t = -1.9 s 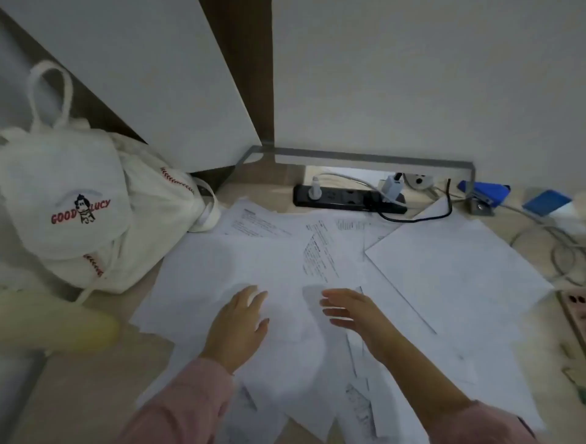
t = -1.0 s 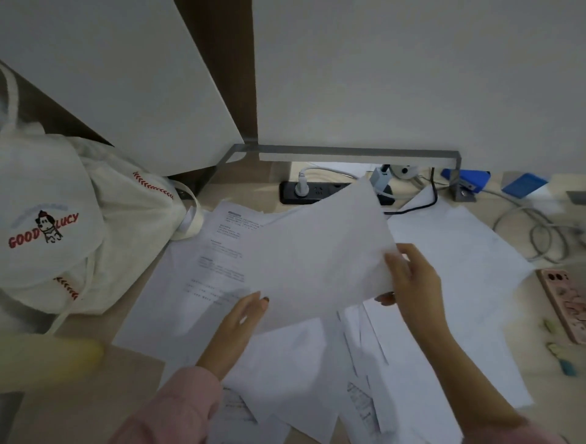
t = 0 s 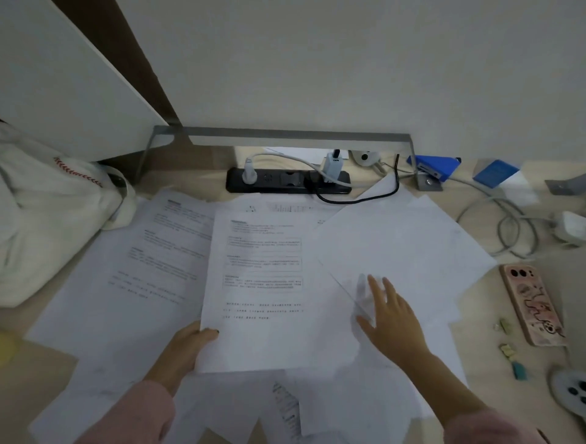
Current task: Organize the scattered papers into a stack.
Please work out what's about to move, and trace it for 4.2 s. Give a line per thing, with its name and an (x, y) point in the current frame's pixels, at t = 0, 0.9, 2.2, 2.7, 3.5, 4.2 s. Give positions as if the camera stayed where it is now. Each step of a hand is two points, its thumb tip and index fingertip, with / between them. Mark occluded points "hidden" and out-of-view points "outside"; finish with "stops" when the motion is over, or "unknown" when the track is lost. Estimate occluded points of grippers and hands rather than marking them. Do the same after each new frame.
white sheet with boxed text: (264, 288) (248, 290) hidden hidden hidden hidden
white sheet with boxed text: (398, 256) (354, 260) (251, 344) (260, 315) (250, 316) (216, 329)
white sheet with dense text: hidden (419, 261) (419, 261) (419, 261) (326, 187) (351, 247)
left hand: (216, 330)/(223, 323) (200, 331)/(204, 320) (217, 350)/(217, 331) (223, 328)/(221, 313) (215, 336)/(212, 322) (201, 349)/(198, 332)
right hand: (356, 319)/(369, 278) (398, 235)/(372, 231) (296, 270)/(295, 258) (438, 365)/(408, 300) (405, 235)/(394, 241) (380, 279)/(375, 270)

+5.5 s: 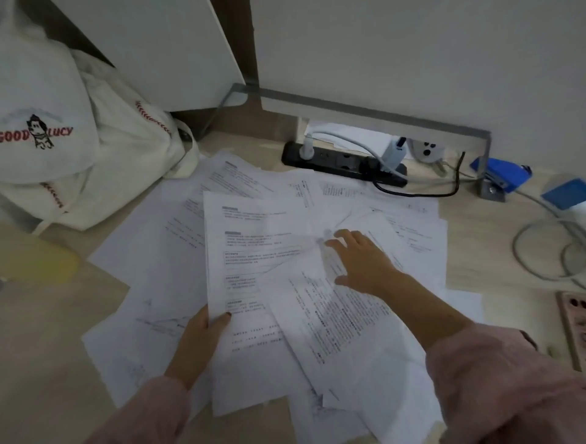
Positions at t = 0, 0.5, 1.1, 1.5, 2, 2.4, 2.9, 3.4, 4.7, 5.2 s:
white sheet with boxed text: (247, 293) (248, 302) (226, 312) (240, 310) hidden hidden hidden hidden hidden hidden
white sheet with dense text: (339, 307) (344, 303) (306, 301) (319, 305) (278, 304) (280, 297) (279, 304) (275, 310) hidden hidden
white sheet with dense text: hidden hidden (380, 269) (380, 269) (380, 269) (380, 269) (471, 290) (403, 308) (280, 306) (281, 313)
white sheet with boxed text: hidden hidden hidden hidden hidden hidden (352, 273) hidden (395, 276) (412, 272)
left hand: (231, 311)/(234, 295) (225, 333)/(212, 288) (230, 291)/(241, 292) (216, 298)/(223, 312) (234, 278)/(220, 265) (237, 279)/(232, 273) (232, 283)/(238, 270) (234, 285)/(238, 267) (231, 292)/(239, 281) (229, 296)/(238, 288)
right hand: (330, 276)/(324, 234) (323, 263)/(320, 237) (346, 258)/(342, 269) (371, 284)/(369, 296) (325, 282)/(319, 284) (411, 326)/(453, 329) (483, 338)/(467, 337) (405, 331)/(395, 323) (421, 324)/(416, 317) (456, 308)/(439, 276)

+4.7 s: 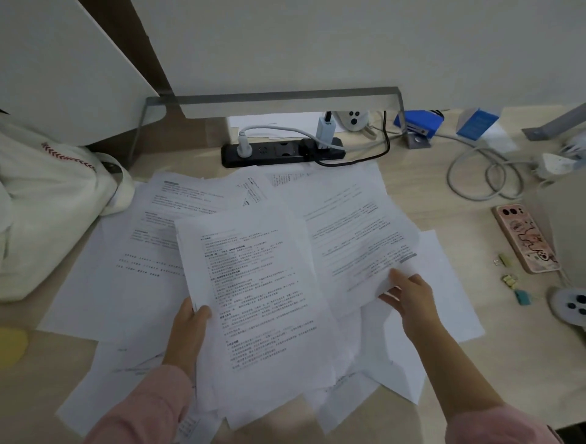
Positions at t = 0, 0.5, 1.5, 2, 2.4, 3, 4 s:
white sheet with dense text: (261, 302) (264, 308) (207, 273) hidden hidden hidden hidden
white sheet with boxed text: (357, 238) (367, 225) (282, 298) (268, 301) (266, 304) (268, 304) hidden
white sheet with dense text: (412, 302) (412, 302) (412, 302) (412, 302) (412, 302) (433, 202) (272, 301)
left hand: (209, 307)/(213, 294) (207, 312)/(216, 301) (211, 279)/(218, 293) (215, 307)/(217, 294) (218, 304)/(217, 290) (219, 309)/(219, 293) (236, 306)/(229, 295)
right hand: (391, 271)/(387, 267) (411, 241)/(390, 220) (281, 214)/(266, 209) (317, 223)/(315, 206) (377, 264)/(386, 245) (473, 184)/(478, 190) (257, 312)/(248, 315)

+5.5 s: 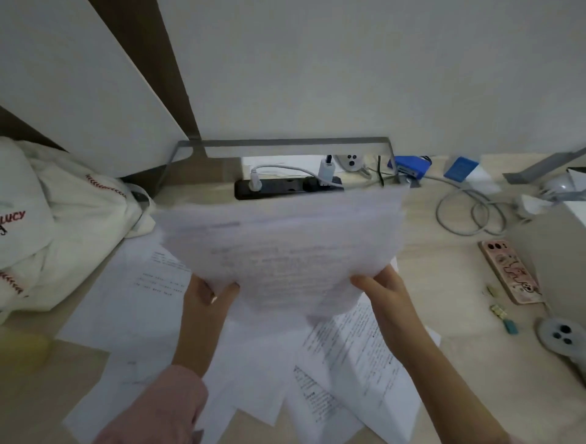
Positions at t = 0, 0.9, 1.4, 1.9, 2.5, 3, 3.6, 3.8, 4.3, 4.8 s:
white sheet with dense text: (284, 256) (316, 291) (422, 331) (440, 342) (441, 311) stops
white sheet with boxed text: (160, 270) (160, 270) (160, 270) (160, 270) (160, 270) (160, 270) (192, 268) (198, 269) (262, 284) (282, 295)
white sheet with dense text: (261, 251) (261, 251) (261, 251) (261, 251) (261, 251) (261, 251) (265, 241) (284, 244) hidden hidden
left hand: (239, 279)/(234, 252) (270, 289)/(265, 299) (395, 310)/(406, 308) (405, 334)/(407, 345) (278, 341)/(278, 326) (160, 295)/(149, 278) (153, 286)/(132, 278) (151, 288)/(152, 283) (195, 310)/(200, 305) (184, 321)/(132, 316)
right hand: (350, 279)/(347, 249) (364, 291)/(355, 287) (471, 317)/(468, 316) (490, 336)/(489, 311) (356, 299)/(346, 287) (271, 287)/(267, 287) (251, 277)/(247, 273) (276, 281)/(273, 276) (302, 284)/(293, 291) (317, 302)/(310, 290)

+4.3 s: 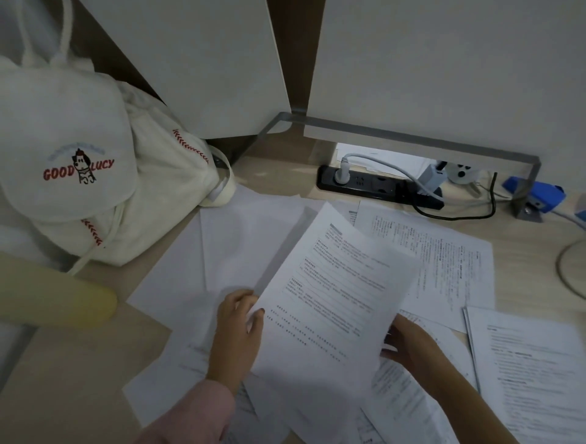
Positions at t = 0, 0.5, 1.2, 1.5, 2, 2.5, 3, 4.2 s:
white sheet with boxed text: (334, 298) (348, 311) (351, 338) (360, 374) (341, 379) (344, 384) (394, 331) hidden
white sheet with boxed text: (243, 252) (243, 252) (402, 259) (335, 316) (317, 304) (311, 297) (312, 354) (306, 351)
left hand: (260, 308)/(266, 304) (245, 314)/(195, 294) (305, 322)/(320, 300) (306, 367)/(321, 352) (277, 338)/(233, 305) (299, 334)/(289, 301) (271, 310)/(270, 297) (252, 327)/(255, 325)
right hand: (383, 313)/(367, 315) (394, 337)/(385, 319) (410, 327)/(388, 330) (433, 324)/(394, 330) (400, 348)/(392, 348) (405, 342)/(386, 343) (417, 355)/(411, 319) (407, 311)/(404, 288)

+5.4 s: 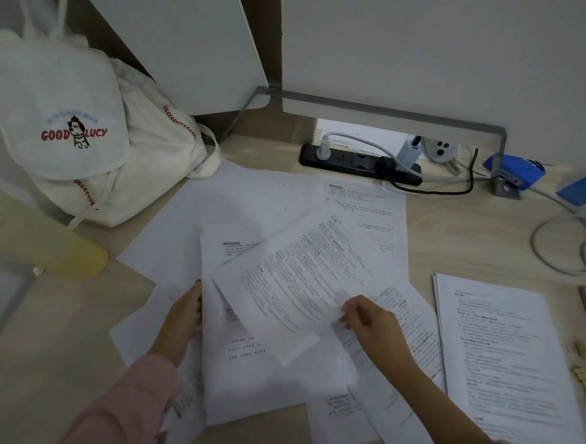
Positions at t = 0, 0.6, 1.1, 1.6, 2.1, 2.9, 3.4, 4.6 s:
white sheet with boxed text: (252, 348) (243, 358) (221, 264) hidden hidden hidden hidden hidden
white sheet with dense text: (298, 275) (294, 285) (286, 306) (264, 309) (267, 313) (276, 313) (254, 331) hidden
white sheet with dense text: (394, 352) (394, 352) (394, 352) (394, 352) (376, 343) (462, 173) (336, 279) (292, 291)
left hand: (210, 277)/(219, 287) (216, 277)/(221, 282) (229, 287)/(233, 284) (221, 286)/(220, 273) (224, 291)/(224, 280) (230, 298)/(232, 291) (227, 281)/(245, 285) (258, 297)/(256, 286)
right hand: (349, 309)/(341, 314) (350, 306)/(344, 306) (339, 302)/(329, 299) (390, 294)/(412, 276) (380, 281)/(385, 285) (506, 166)/(499, 175) (390, 301)/(384, 288) (310, 385)/(303, 392)

